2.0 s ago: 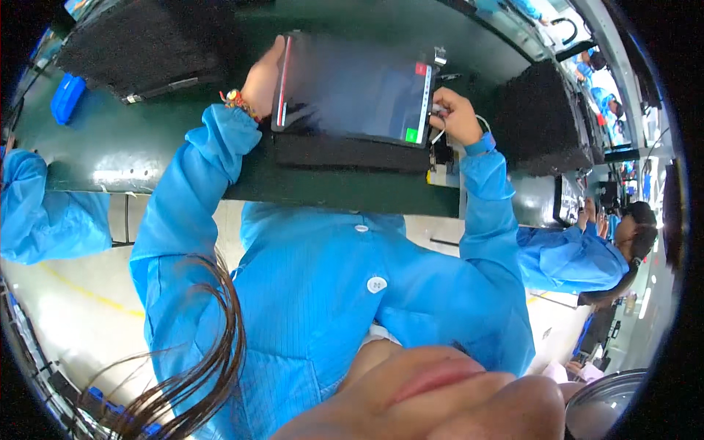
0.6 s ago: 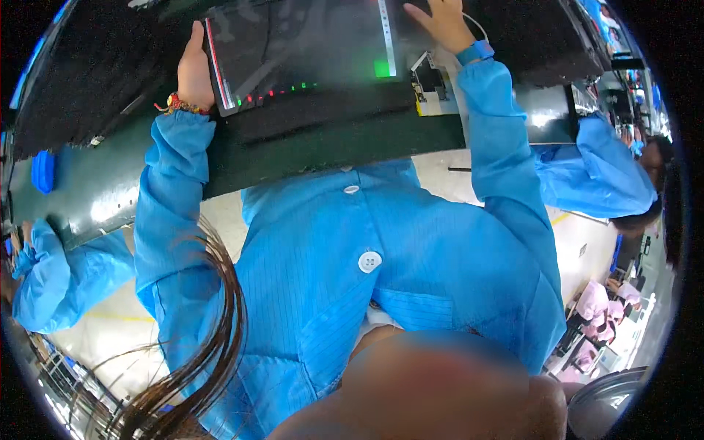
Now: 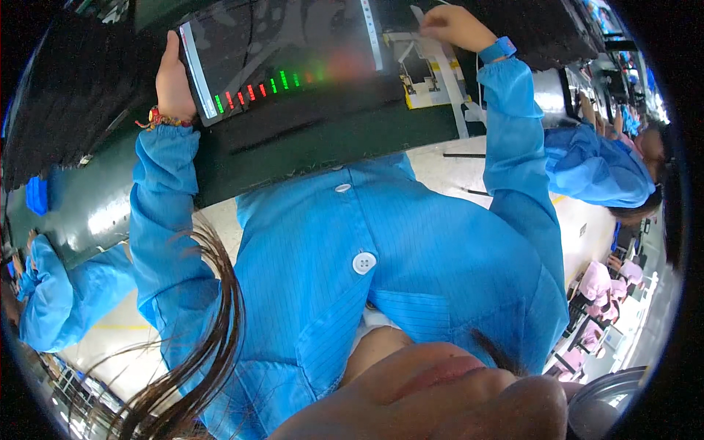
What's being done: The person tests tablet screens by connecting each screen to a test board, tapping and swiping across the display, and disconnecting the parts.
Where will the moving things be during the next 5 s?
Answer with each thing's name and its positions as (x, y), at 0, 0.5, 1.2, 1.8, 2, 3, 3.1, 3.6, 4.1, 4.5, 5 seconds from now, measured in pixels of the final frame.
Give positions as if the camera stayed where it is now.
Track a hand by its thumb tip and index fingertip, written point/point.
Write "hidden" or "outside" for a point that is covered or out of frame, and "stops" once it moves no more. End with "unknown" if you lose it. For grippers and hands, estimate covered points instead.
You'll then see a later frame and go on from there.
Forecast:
tablet screen: (284, 55) (277, 59) (271, 65) (271, 62) (272, 55) (292, 77) (295, 74) (290, 62) (294, 56) (293, 60) (273, 28)
black foam pad: (308, 119) (308, 119) (308, 119) (308, 119) (308, 119) (308, 119) (308, 119) (308, 119) (299, 95) (292, 76) (284, 53)
white cable: (480, 77) (481, 81) (462, 4) stops
dark marker pen: hidden hidden hidden hidden hidden hidden outside (405, 13) (398, 41) (395, 47) (446, 11)
left hand: (175, 35)/(204, 29) (173, 35)/(198, 28) (167, 40)/(188, 37) (169, 36)/(192, 31) (182, 32)/(196, 27) (188, 107)/(214, 80) (199, 105)/(223, 78) (303, 116)/(323, 91) (301, 92)/(319, 71) (300, 93)/(321, 73) (293, 65)/(312, 43)
right hand: (426, 31)/(427, 25) (425, 32)/(422, 25) (403, 74)/(414, 63) (397, 63)/(409, 44) (414, 55)/(426, 34) (395, 30)/outside (420, 1)/outside outside (361, 39)/(381, 47) (366, 50)/(386, 52) (437, 7)/(441, 3)

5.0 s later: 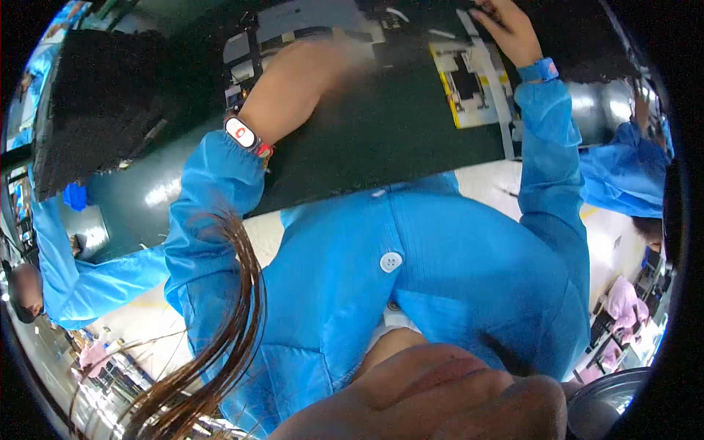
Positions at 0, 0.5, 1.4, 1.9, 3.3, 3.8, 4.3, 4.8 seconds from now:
tablet screen: (306, 44) outside outside hidden hidden hidden hidden hidden
tablet screen: hidden (49, 116) (49, 107) (241, 38) (334, 118) (336, 125) (340, 87) (338, 97)
black foam pad: (319, 77) outside hidden hidden hidden hidden hidden hidden
black foam pad: hidden hidden (65, 130) (293, 98) (381, 159) stops
dark marker pen: (489, 15) hidden hidden hidden (454, 85) (437, 121) (527, 25) (489, 65)
left hand: (331, 79)/(350, 55) outside (13, 198)/(27, 174) (126, 151)/(145, 99) (290, 180)/(303, 165) (295, 191)/(314, 173) (226, 99)/(232, 84) (257, 83)/(265, 85)
right hand: (479, 12)/(483, 6) outside (56, 78)/(81, 31) outside (432, 84)/(382, 41) (436, 120)/(388, 64) (490, 15)/outside (476, 44)/(463, 24)

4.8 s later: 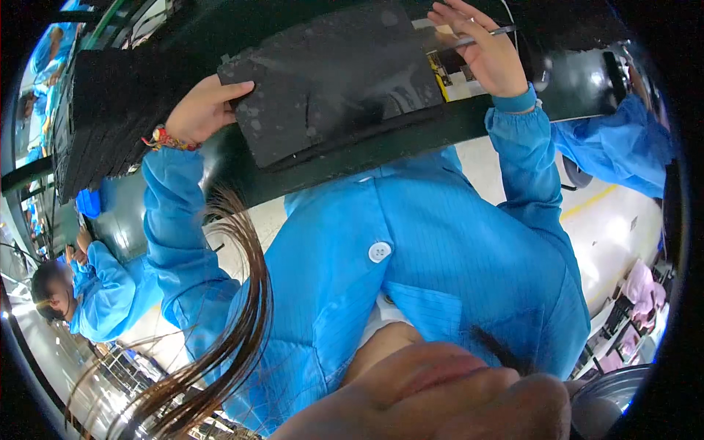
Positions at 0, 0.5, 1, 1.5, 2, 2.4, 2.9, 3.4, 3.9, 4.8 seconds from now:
dark marker pen: (479, 37) (501, 28) hidden hidden hidden hidden hidden hidden hidden hidden
left hand: (249, 75)/(258, 78) (405, 122)/(420, 88) (392, 112)/(402, 92) (421, 63)/(416, 54) (405, 64)/(397, 58) (401, 66)/(394, 60) (403, 66)/(396, 60) (409, 61)/(398, 63) (410, 70)/(402, 65) (397, 56)/(395, 24)
right hand: (462, 16)/outside (483, 25)/(480, 16) (455, 46)/(447, 40) (439, 47)/(433, 45) (437, 38)/(435, 39) (436, 42)/(435, 41) (432, 55)/(435, 49) (442, 54)/(446, 53) (436, 59)/(439, 53) (426, 49)/(413, 36)

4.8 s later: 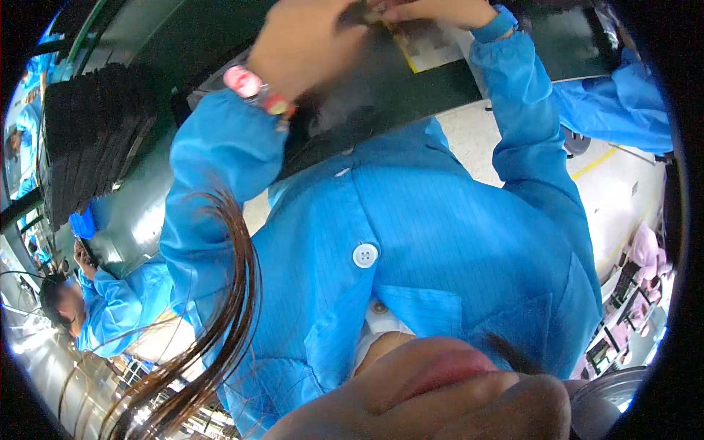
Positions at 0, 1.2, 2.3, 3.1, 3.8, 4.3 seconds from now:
tablet screen: (292, 82) (303, 67) (293, 86) (293, 91) (295, 86) (289, 91)
left hand: (362, 30)/outside (375, 31)/(371, 22) (369, 38)/(371, 24) (376, 32)/(377, 19) (370, 36)/(371, 6) (211, 132)/(188, 117)
right hand: (393, 19)/(377, 8) (394, 9)/(381, 0) (398, 6)/(388, 2) (411, 49)/(413, 36) (406, 52)/(410, 35) (435, 1)/outside

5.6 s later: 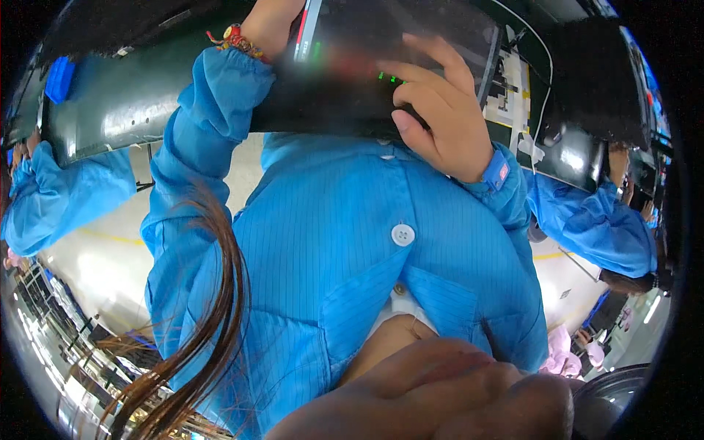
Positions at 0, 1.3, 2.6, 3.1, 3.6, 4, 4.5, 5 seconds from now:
tablet screen: (396, 44) (401, 19) (390, 37) (369, 34) (391, 34) (394, 23) (389, 33) (387, 27)
small white wiping cloth: hidden hidden hidden (459, 68) (503, 42) (547, 80) (575, 111) hidden
left hand: outside outside outside outside (289, 8)/outside outside outside outside
right hand: (394, 116)/(402, 97) (336, 56)/(318, 42) outside (453, 74)/(445, 60) (504, 58)/(507, 43) (386, 14)/outside (582, 77)/(575, 71) (547, 66)/(540, 54)

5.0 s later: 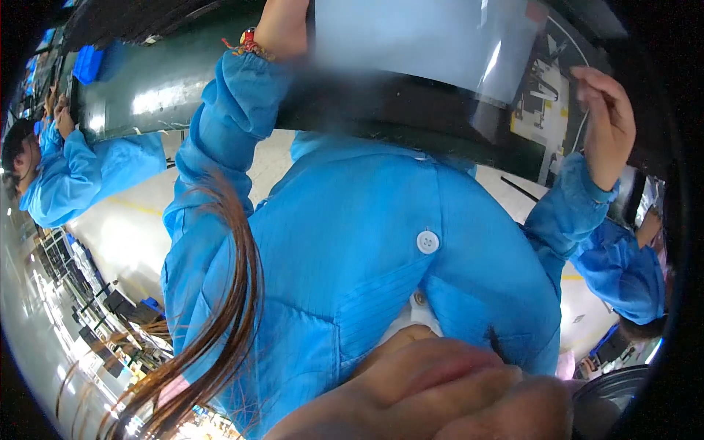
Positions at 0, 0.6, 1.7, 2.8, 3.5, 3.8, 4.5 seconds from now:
tablet screen: (424, 27) (419, 34) (415, 25) (420, 36) (393, 22) (379, 18) (374, 16)
right hand: (590, 89)/(583, 75) (447, 2)/outside (435, 76)/(420, 52) (435, 109)/(437, 95) (539, 46)/(543, 42) (524, 44)/(527, 41) (520, 52)/(512, 41)

